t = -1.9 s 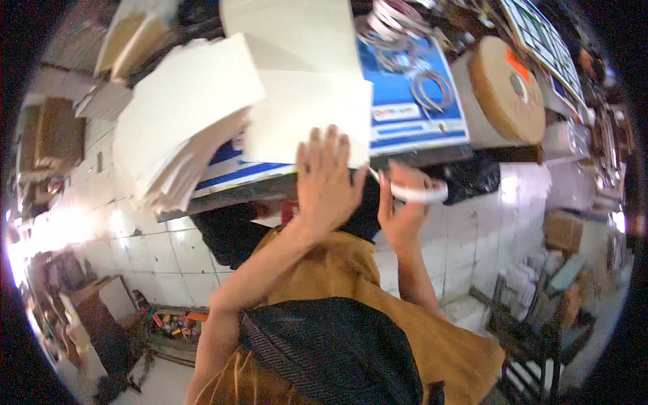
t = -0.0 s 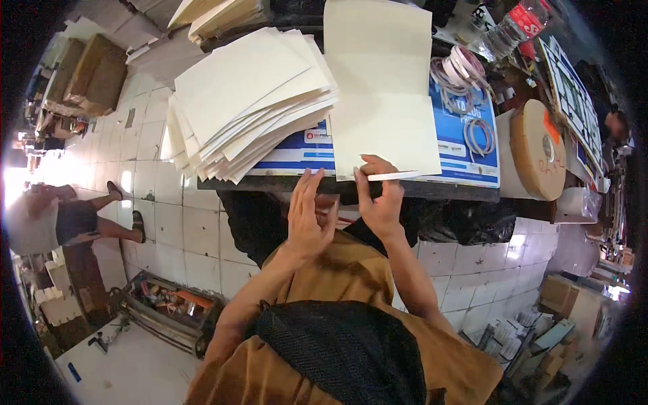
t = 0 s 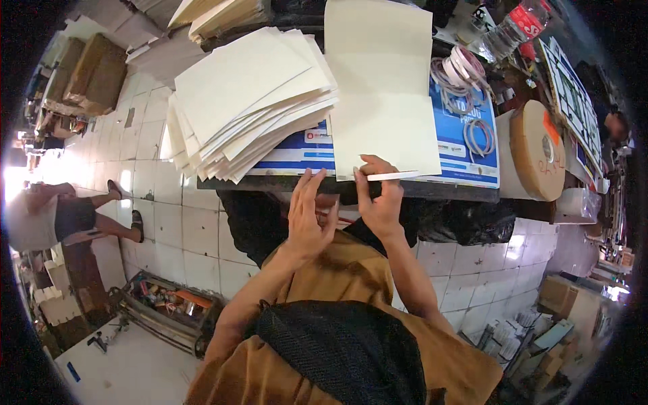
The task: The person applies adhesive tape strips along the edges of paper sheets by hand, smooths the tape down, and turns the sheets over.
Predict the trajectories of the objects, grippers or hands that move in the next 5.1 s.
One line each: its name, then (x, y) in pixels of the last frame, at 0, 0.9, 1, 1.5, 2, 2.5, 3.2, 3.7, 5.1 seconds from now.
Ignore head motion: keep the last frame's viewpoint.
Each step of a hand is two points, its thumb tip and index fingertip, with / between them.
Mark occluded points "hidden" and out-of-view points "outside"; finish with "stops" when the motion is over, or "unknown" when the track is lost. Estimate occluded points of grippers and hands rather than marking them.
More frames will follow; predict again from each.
thin white tape roll: (393, 176) (473, 179) (471, 180) (460, 181) (458, 210) (497, 248) (479, 220) (406, 175) (455, 172)
cream paper sheet: (385, 136) (384, 136) (384, 137) (382, 137) (373, 129) (388, 166) (374, 115) (380, 128) (378, 127)
left hand: (333, 204)/(321, 174) (348, 212)/(347, 179) (348, 211)/(348, 179) (346, 203)/(341, 171) (408, 185)/(402, 153) (403, 216)/(420, 185) (395, 145)/(388, 113) (349, 195)/(336, 158) (344, 200)/(334, 169)
right hand: (359, 175)/(364, 158) (448, 166)/(457, 156) (449, 166)/(458, 158) (435, 171)/(441, 165) (438, 195)/(447, 187) (489, 230)/(495, 224) (469, 206)/(480, 196) (374, 169)/(381, 155) (431, 161)/(438, 152)

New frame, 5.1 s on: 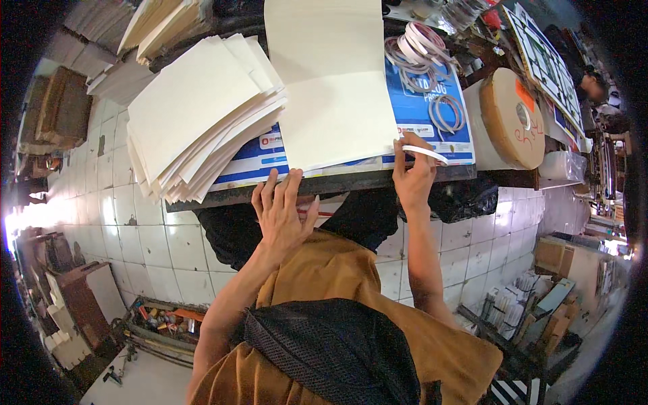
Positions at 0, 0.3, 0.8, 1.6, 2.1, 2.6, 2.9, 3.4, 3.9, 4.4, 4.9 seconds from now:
thin white tape roll: (425, 154) (421, 154) (439, 187) (465, 237) (462, 237) (471, 242) (471, 244) (401, 178) (366, 175) (448, 179) (437, 176)
cream paper sheet: (337, 119) (338, 120) (332, 134) (328, 153) (189, 98) stops
cream paper sheet: (325, 36) (325, 36) (325, 36) (325, 36) (334, 41) (322, 48) (346, 69) (353, 128) (355, 128) (353, 130) (349, 130)
left hand: (313, 200)/(296, 170) (321, 192)/(303, 158) (377, 178)/(364, 143) (301, 179)/(330, 120) (340, 26)/(294, 3) (269, 6)/(249, 33) (321, 21)/(283, 22) (328, 159)/(310, 124) (308, 208)/(299, 181) (318, 209)/(311, 181) (317, 209)/(313, 180)
right hand: (397, 146)/(403, 136) (392, 146)/(399, 138) (413, 173)/(425, 161) (447, 217)/(460, 212) (445, 217)/(459, 212) (457, 222)/(475, 217) (456, 221)/(473, 216) (368, 170)/(379, 151) (332, 171)/(335, 150) (422, 166)/(438, 153) (413, 161)/(422, 151)

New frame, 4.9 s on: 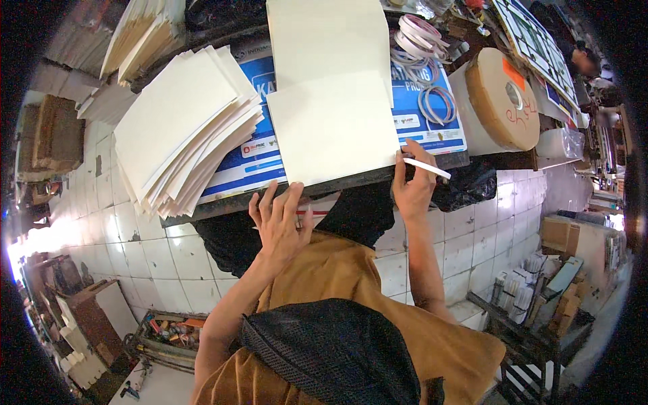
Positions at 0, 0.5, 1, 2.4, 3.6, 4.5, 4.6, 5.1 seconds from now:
thin white tape roll: (426, 167) (409, 182) (426, 213) (326, 163) (427, 188) (422, 185) (423, 185) (442, 225)
left hand: (307, 211)/(298, 183) (361, 174)/(357, 141) (367, 177)/(355, 141) (276, 193)/(267, 161) (297, 201)/(287, 163) (359, 171)/(327, 129) (377, 171)/(352, 129) (381, 175)/(356, 134)
right hand: (400, 153)/(409, 142) (381, 175)/(389, 165) (398, 192)/(407, 184) (294, 162)/(300, 141) (403, 173)/(414, 161) (397, 171)/(408, 157) (397, 172)/(408, 157) (414, 199)/(417, 194)

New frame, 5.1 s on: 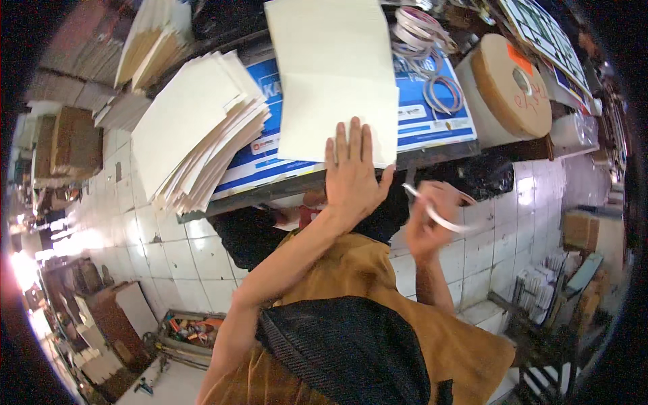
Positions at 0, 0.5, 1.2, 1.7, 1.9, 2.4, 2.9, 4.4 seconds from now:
thin white tape roll: (452, 215) (473, 212) (435, 172) (344, 156) (342, 155) (440, 139) (428, 142) (468, 219)
cream paper sheet: (339, 122) (187, 61) (188, 115) stops
cream paper sheet: (329, 38) (329, 38) (338, 104) (330, 108) (331, 108) (336, 110) (336, 110) (338, 131)
left hand: (390, 167)/(363, 128) (203, 121)/(208, 64) (344, 138)/(334, 110) (304, 202)/(282, 175) (311, 202)/(291, 175) (323, 197)/(302, 169) (325, 197)/(314, 170) (360, 174)/(365, 139)
right hand: (421, 189)/(425, 183) (454, 196)/(462, 189) (403, 163)/(414, 148) (314, 162)/(311, 144) (314, 163)/(309, 147) (407, 136)/(422, 119) (403, 137)/(410, 124) (446, 198)/(457, 192)

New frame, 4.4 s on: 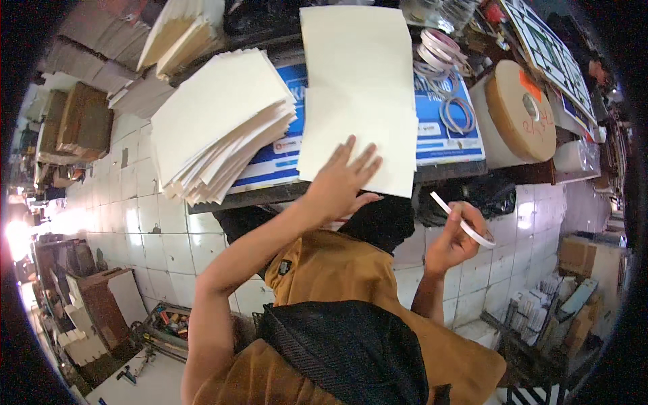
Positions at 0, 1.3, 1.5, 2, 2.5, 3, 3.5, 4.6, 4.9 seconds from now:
thin white tape roll: (473, 232) (350, 172) (406, 176) (444, 192) (443, 192) (436, 186) (446, 179) (452, 192) (458, 189)
cream paper sheet: (358, 140) (346, 136) (352, 133) (360, 137) (350, 138) (351, 139) (352, 138) (357, 139) (364, 144)
left hand: (375, 183)/(383, 150) (308, 199)/(300, 169) (317, 200)/(307, 168) (321, 197)/(308, 165) (383, 167)/(380, 150) (367, 157)/(367, 162) (339, 148)/(333, 151) (236, 311)/(236, 314) (230, 297)/(239, 301)
right hand: (454, 211)/(464, 206) (321, 171)/(325, 156) (375, 169)/(386, 156) (418, 179)/(427, 167) (411, 180)/(421, 162) (401, 174)/(411, 155) (413, 165)/(422, 148) (427, 176)/(433, 162) (434, 172)/(440, 163)

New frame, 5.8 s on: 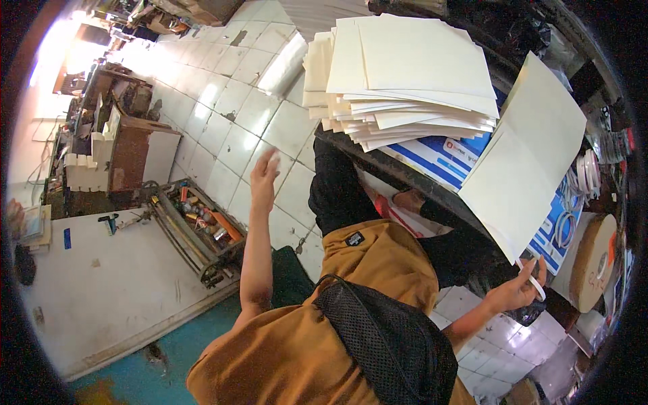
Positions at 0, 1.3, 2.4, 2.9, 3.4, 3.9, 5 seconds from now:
thin white tape roll: (536, 287) (543, 266) hidden (526, 263) (533, 269) (529, 280) (523, 274)
cream paper sheet: (513, 197) (516, 188) (508, 190) (509, 192) (515, 192) (511, 193) (512, 180)
left hand: (264, 157)/(273, 162) (363, 348)/(433, 325) (234, 162)/(237, 160) unknown
right hand: (534, 261)/(538, 257) (537, 247)/(541, 246) (522, 229)/(525, 223) (515, 240)/(519, 236) (519, 247)/(528, 244) (519, 252)/(530, 248) (518, 245)/(529, 242)

